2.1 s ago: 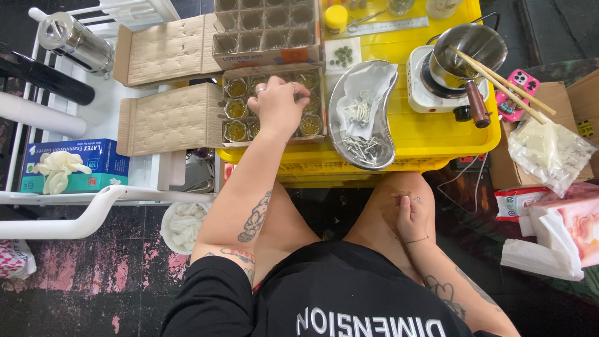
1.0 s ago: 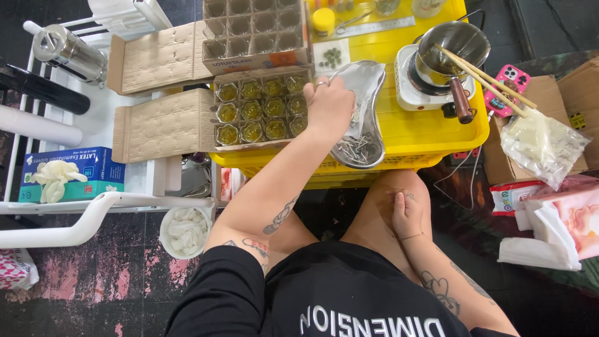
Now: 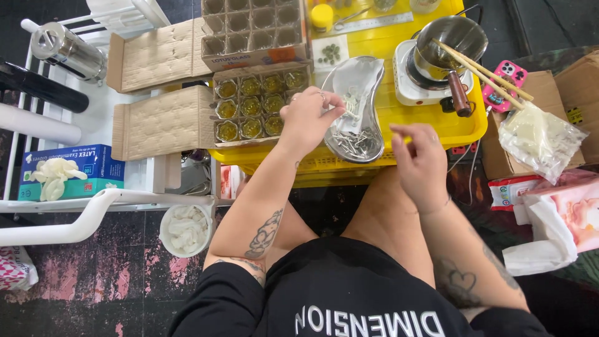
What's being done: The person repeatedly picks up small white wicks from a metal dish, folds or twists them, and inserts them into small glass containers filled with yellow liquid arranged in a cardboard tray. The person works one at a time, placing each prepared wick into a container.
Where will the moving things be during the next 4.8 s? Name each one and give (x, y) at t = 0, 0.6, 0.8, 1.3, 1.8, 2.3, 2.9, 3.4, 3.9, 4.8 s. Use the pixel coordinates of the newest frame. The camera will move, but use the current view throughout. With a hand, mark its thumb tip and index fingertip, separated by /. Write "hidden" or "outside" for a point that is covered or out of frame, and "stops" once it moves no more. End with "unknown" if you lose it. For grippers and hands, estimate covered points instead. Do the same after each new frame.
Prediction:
small white wick with metal base: (337, 110) (350, 114) (350, 115) (344, 117) (343, 123) (342, 128) (343, 130) (346, 132) stops
left hand: (342, 111)/(341, 110) (338, 117)/(339, 117) (338, 119)/(338, 119) (335, 119)/(333, 117) (332, 123)/(328, 122) (331, 127)/(329, 127) (332, 130)/(330, 128) (339, 137)/(337, 131) (338, 139)/(335, 137) (333, 136)/(330, 132)
right hand: (394, 138)/(395, 128) (365, 111)/(366, 111) (366, 108)/(370, 106) (360, 113)/(360, 106) (345, 132)/(351, 121) (346, 135)/(349, 122) (350, 139)/(351, 127) (352, 139)/(352, 130) stops

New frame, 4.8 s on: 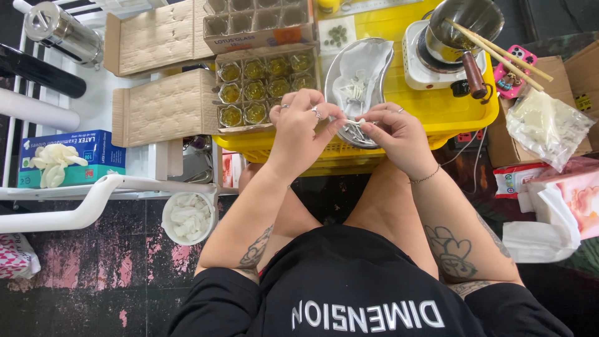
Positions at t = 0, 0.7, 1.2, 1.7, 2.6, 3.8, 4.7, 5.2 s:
small white wick with metal base: (354, 123) (299, 97) (304, 109) hidden hidden hidden hidden hidden
left hand: (342, 123)/(339, 119) (292, 93)/(290, 93) (300, 107)/(299, 105) (302, 111)/(301, 112) (300, 111)/(301, 113) stops
right hand: (364, 128)/(359, 120) (427, 125)/(414, 127) (413, 171)/(403, 173) (406, 173)/(395, 174) (406, 176)/(393, 177) stops

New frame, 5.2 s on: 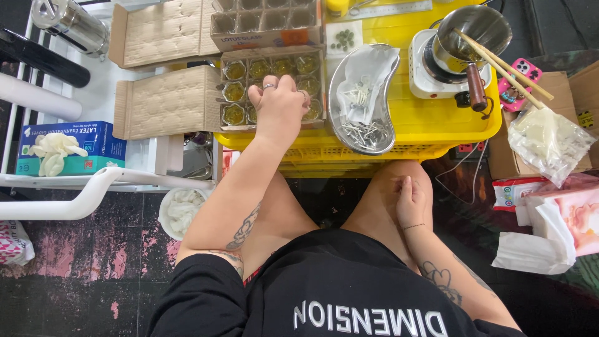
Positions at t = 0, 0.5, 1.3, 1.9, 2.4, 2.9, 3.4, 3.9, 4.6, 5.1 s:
left hand: (304, 110)/(306, 110) (300, 109)/(307, 110) (308, 110)/(308, 109) (307, 111)/(307, 111) (305, 110)/(307, 106) (313, 100)/(315, 99) (354, 112)/(350, 108) (357, 107)/(363, 108) (369, 119)/(360, 105) (359, 125)/(356, 108)

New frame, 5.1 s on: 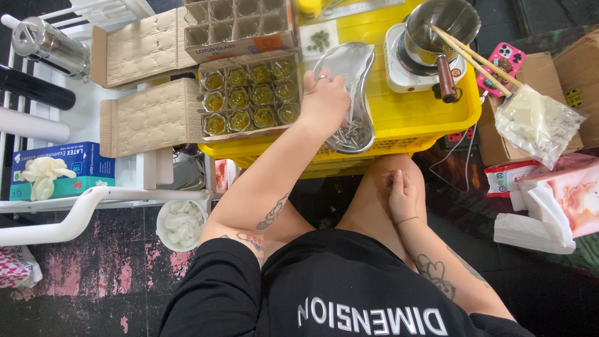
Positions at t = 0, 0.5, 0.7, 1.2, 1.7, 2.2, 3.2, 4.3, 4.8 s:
small white wick with metal base: hidden hidden hidden (333, 92) (247, 125) (275, 167) (293, 188) (300, 195) (293, 189)
left hand: (340, 126)/(336, 109) (346, 109)/(341, 105) (347, 111)/(344, 107) (328, 97)/(325, 94) (235, 119)/(236, 118) (262, 157)/(265, 158) (277, 177)/(281, 176) (285, 185)/(284, 181) (279, 182)/(289, 166)
right hand: (398, 172)/(386, 176) (399, 172)/(385, 175) (399, 172)/(386, 176) (398, 173)/(385, 177) (353, 205)/(351, 201) (284, 180)/(279, 162) (295, 194)/(295, 190) (301, 202)/(303, 190) (296, 203)/(301, 195)

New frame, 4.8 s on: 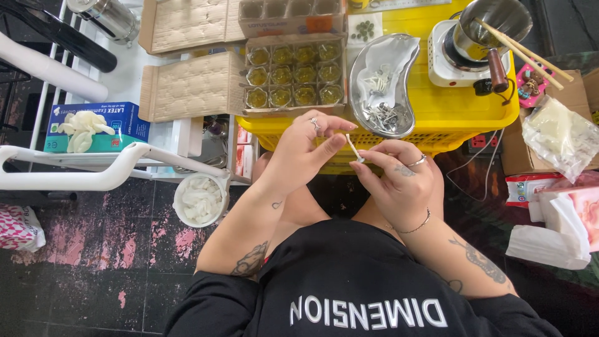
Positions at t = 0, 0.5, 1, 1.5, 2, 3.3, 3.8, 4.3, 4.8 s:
small white wick with metal base: (355, 150) (349, 154) (345, 159) (345, 159) (322, 101) hidden hidden hidden hidden
left hand: (345, 139)/(351, 128) (339, 148)/(345, 137) (338, 152)/(340, 141) (339, 147)/(335, 140) (311, 90)/(311, 93) (303, 46)/(296, 48) stops
right hand: (354, 164)/(363, 155) (349, 168)/(358, 156) (346, 172)/(354, 158) (347, 171)/(354, 158) (358, 176)/(366, 145) (388, 174)/(386, 174) stops

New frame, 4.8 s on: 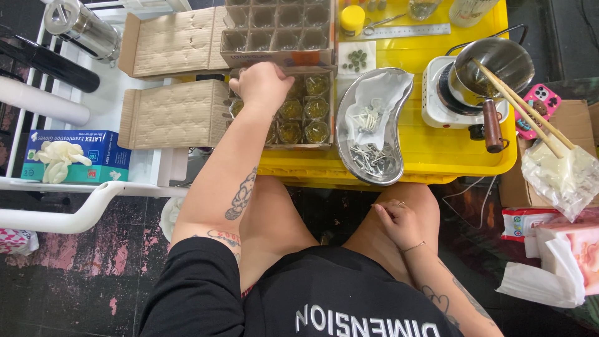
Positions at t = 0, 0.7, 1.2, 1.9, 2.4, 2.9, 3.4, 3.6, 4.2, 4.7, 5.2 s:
small white wick with metal base: hidden hidden hidden hidden hidden hidden (366, 121) (363, 118) (356, 170) (366, 198) (361, 212)
left hand: (290, 81)/(281, 80) (275, 71)/(266, 78) (289, 123)/(290, 117) (306, 170)/(306, 161) (308, 173)/(308, 165) (316, 177)/(317, 169) (350, 161)/(350, 150) (355, 152)/(352, 138) (357, 180)/(354, 166) (366, 210)/(357, 201) (360, 223)/(352, 213)
right hand: (377, 207)/(376, 206) (378, 209)/(377, 208) (378, 224)/(376, 215) (379, 118)/(372, 106) (380, 122)/(373, 115) (364, 127)/(369, 119) (369, 123)/(370, 118) (368, 119)/(373, 112) (365, 170)/(365, 169) (373, 198)/(377, 194) (375, 209)/(379, 204)

